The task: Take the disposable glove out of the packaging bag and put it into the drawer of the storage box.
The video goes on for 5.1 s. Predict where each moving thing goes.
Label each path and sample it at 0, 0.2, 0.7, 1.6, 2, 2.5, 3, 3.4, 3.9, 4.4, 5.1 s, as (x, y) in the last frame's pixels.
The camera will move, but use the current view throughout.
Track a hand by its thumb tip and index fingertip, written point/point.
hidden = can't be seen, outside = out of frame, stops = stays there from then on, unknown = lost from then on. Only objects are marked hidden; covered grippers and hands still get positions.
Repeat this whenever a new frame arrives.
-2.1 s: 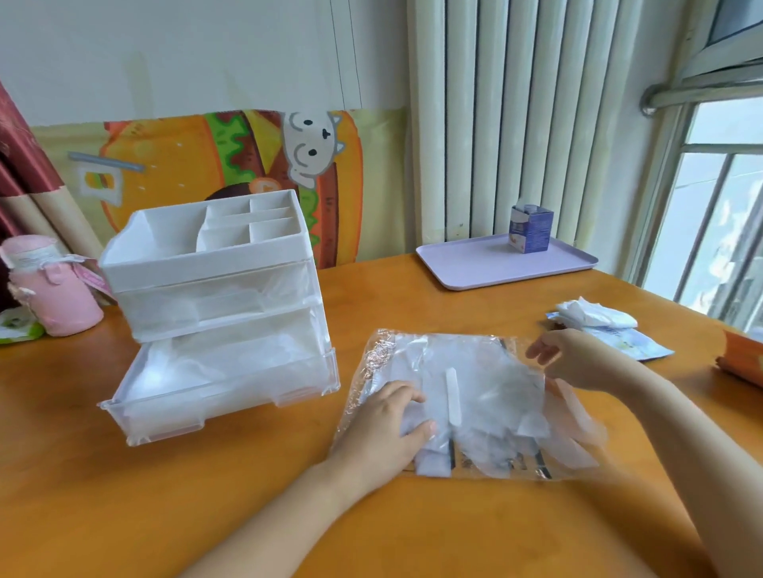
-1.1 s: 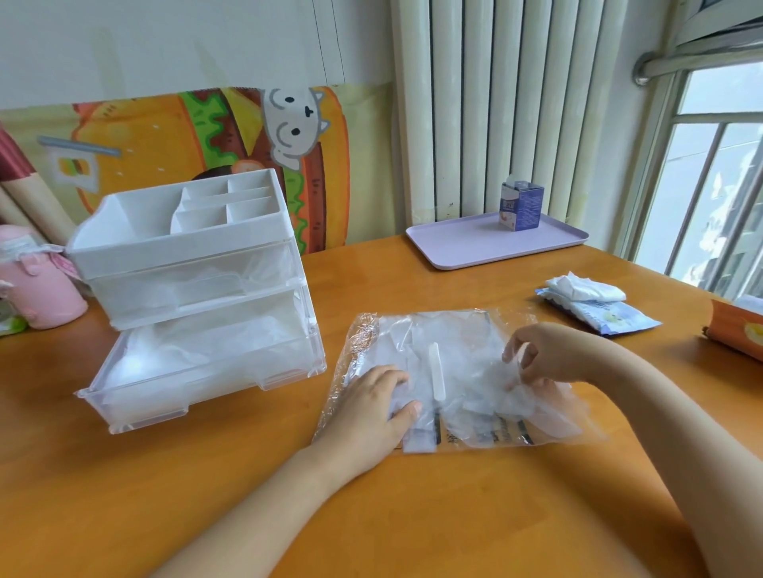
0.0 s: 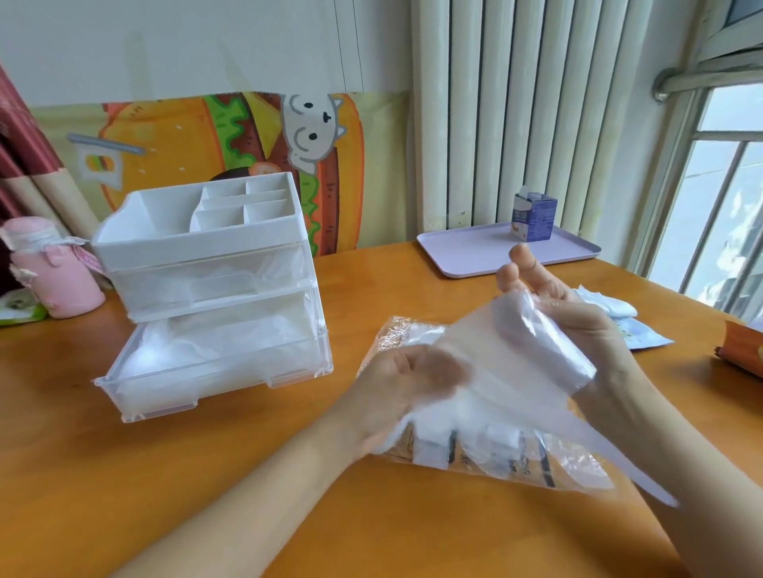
clear plastic packaging bag: (477, 435) (477, 435) (477, 435) (477, 435) (477, 435) (477, 435) (477, 435) (477, 435) (477, 435) (477, 435) (481, 398)
clear disposable glove: (519, 364) (453, 348) (274, 330) (211, 340) (215, 342) (239, 336) (244, 337) (253, 329) hidden hidden hidden
left hand: (461, 376)/(464, 370) (395, 303)/(398, 306) (248, 266)/(240, 287) (155, 310)/(131, 306) (198, 309)/(203, 311) (225, 359)/(223, 354) (222, 356)/(223, 352) (243, 318)/(233, 298) (325, 318)/(313, 329) (444, 362)/(442, 363) (453, 394)/(433, 361)
right hand: (502, 294)/(486, 246) (517, 305)/(505, 256) (358, 314)/(361, 323) (225, 353)/(239, 309) (222, 356)/(241, 312) (242, 347)/(244, 305) (267, 319)/(268, 317) (283, 265)/(297, 278) (450, 306)/(460, 324) (572, 358)/(551, 351) (548, 286)/(557, 290)

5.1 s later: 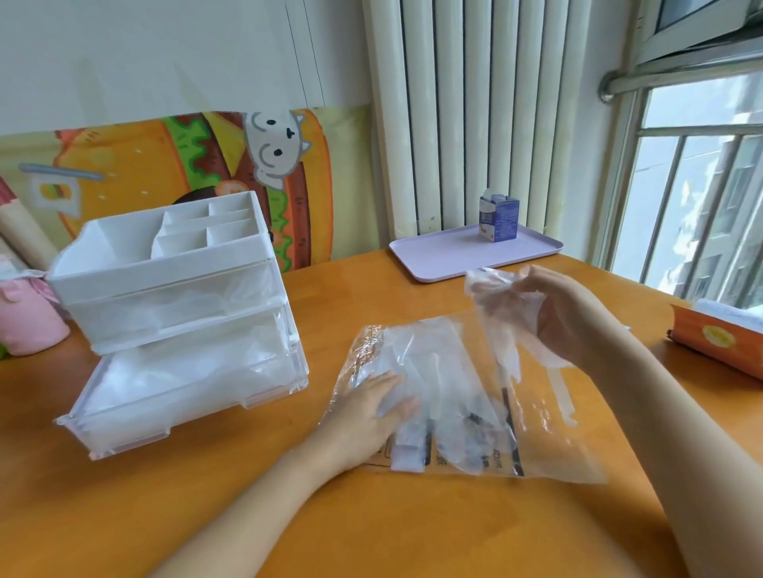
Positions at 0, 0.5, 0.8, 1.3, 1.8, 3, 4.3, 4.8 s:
clear plastic packaging bag: (453, 399) (448, 417) stops
clear disposable glove: (513, 316) (438, 368) (358, 381) (219, 326) (187, 344) (155, 369) (200, 361) (203, 353)
left hand: (426, 398)/(408, 366) (397, 320)/(403, 320) (343, 292)/(349, 293) (174, 263)/(170, 263) (125, 357)/(99, 367) (111, 341)/(98, 329) (166, 381)/(188, 353) (210, 353)/(207, 368)
right hand: (506, 286)/(514, 290) (457, 332)/(465, 323) (417, 329)/(399, 331) (304, 324)/(308, 327) (260, 287)/(270, 278) (196, 378)/(233, 357) (217, 381)/(227, 346) (211, 374)/(228, 331)

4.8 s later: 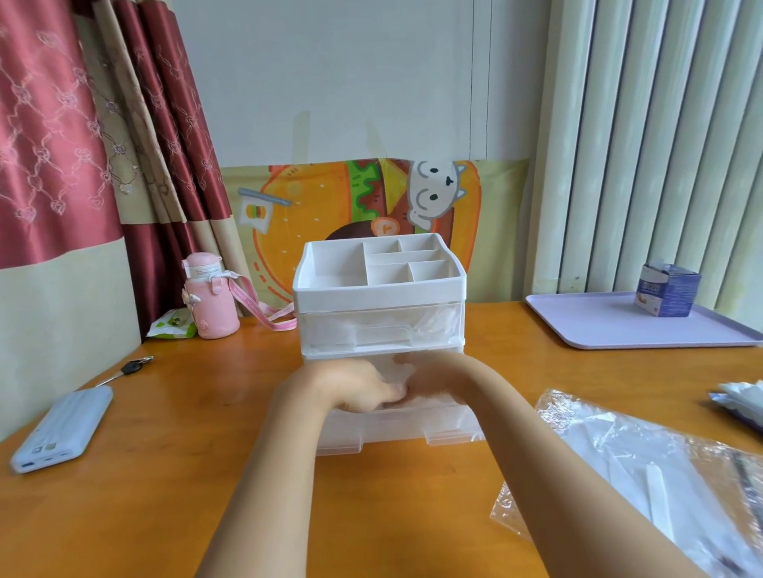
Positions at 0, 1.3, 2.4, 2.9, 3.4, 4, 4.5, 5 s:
clear plastic packaging bag: (656, 489) (656, 489) (640, 486) (659, 495) (653, 500) stops
clear disposable glove: (393, 379) (382, 389) hidden hidden hidden hidden hidden hidden
clear disposable glove: hidden hidden hidden (720, 447) (687, 445) (666, 505) (597, 449) (408, 369)
left hand: (406, 382)/(387, 393) (638, 478)/(610, 491) (578, 487)/(547, 436) (577, 487)/(546, 435) (529, 370)/(622, 420) (620, 404)/(615, 412) (586, 356)/(570, 364) (365, 328)/(336, 347)
right hand: (388, 400)/(396, 359) (665, 411)/(704, 440) (680, 498)/(640, 447) outside/(760, 421) (741, 422)/(706, 409) (760, 426)/(630, 374) (618, 396)/(631, 406) (460, 305)/(493, 309)

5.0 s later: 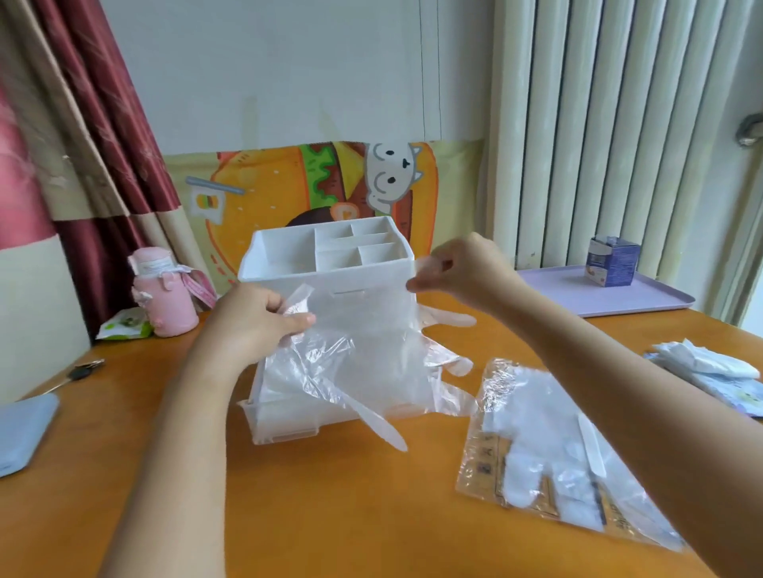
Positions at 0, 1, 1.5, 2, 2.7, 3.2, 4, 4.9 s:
clear plastic packaging bag: (572, 453) (572, 453) (572, 453) (572, 453) (572, 453) (572, 453) (572, 453) (563, 425)
clear disposable glove: (358, 352) (309, 371) (349, 370) (348, 375) (360, 368) (358, 371) (337, 379) hidden
left hand: (314, 314)/(285, 336) (258, 328)/(252, 323) (344, 359)/(333, 378) (308, 361)/(311, 377) (338, 382)/(343, 376) (343, 380)/(328, 367) (551, 453)/(541, 427) (515, 437)/(499, 402)
right hand: (407, 286)/(439, 288) (321, 380)/(342, 343) (328, 389)/(341, 351) (339, 360)/(346, 344) (386, 339)/(381, 347) (381, 344)/(381, 349) (638, 381)/(682, 408) (592, 436)/(569, 414)

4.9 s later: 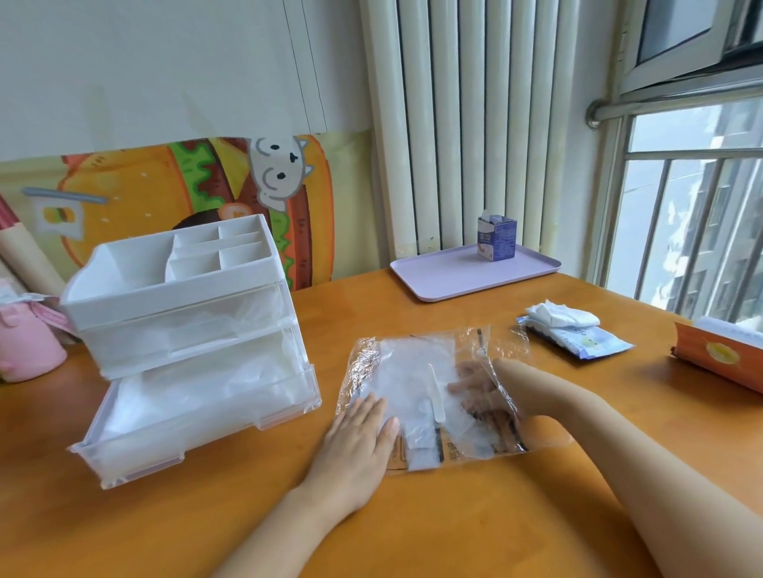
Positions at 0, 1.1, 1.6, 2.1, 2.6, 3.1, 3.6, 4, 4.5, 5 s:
clear disposable glove: hidden (490, 388) (375, 423) (221, 355) (188, 363) (186, 377) (166, 393) (207, 387) (211, 384) (225, 385)
left hand: (397, 418)/(386, 387) (400, 379)/(394, 323) (365, 356)/(345, 366) (184, 333)/(173, 334) (157, 360)/(111, 380) (160, 365)/(126, 372) (131, 337)/(130, 350) (177, 395)/(187, 388) (191, 398)/(190, 401) (215, 402)/(199, 388)
right hand: (472, 401)/(454, 385) (477, 329)/(472, 317) (438, 327)/(390, 340) (299, 296)/(309, 306) (230, 310)/(199, 295) (210, 387)/(198, 359) (172, 413)/(194, 374) (237, 381)/(205, 359) (227, 403)/(234, 365) (225, 377)/(224, 358)

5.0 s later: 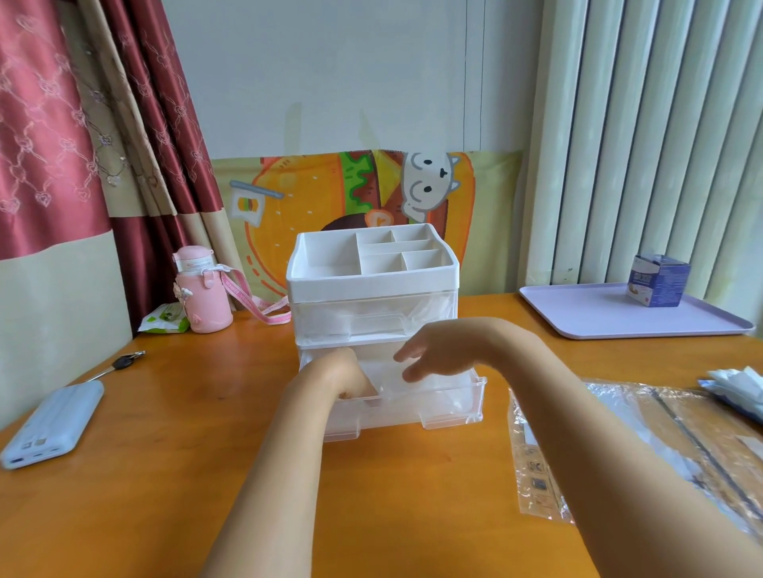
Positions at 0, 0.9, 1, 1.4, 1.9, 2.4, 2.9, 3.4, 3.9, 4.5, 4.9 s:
clear plastic packaging bag: (644, 453) (669, 457) (663, 458) (649, 442) (619, 432) (635, 444) (626, 443) (633, 445) (635, 446) (675, 493) (675, 493)
clear disposable glove: hidden hidden hidden hidden hidden hidden (625, 442) (661, 439) (734, 423) (631, 438) (630, 460)
left hand: (379, 392)/(360, 375) (593, 457)/(569, 462) (576, 465)/(564, 449) (559, 469)/(543, 426) (548, 454)/(524, 414) (538, 461)/(518, 414) (533, 456)/(516, 412) (533, 457)/(514, 412) (534, 457)/(515, 412) (602, 381)/(575, 378) (575, 393)/(546, 377)
right hand: (401, 372)/(392, 353) (661, 381)/(692, 419) (683, 397)/(728, 430) (685, 417)/(655, 426) (632, 464)/(609, 425) (696, 441)/(687, 460) (696, 464)/(634, 438) (700, 411)/(696, 409) outside/(758, 355) (686, 424)/(657, 410) (658, 414)/(646, 409)

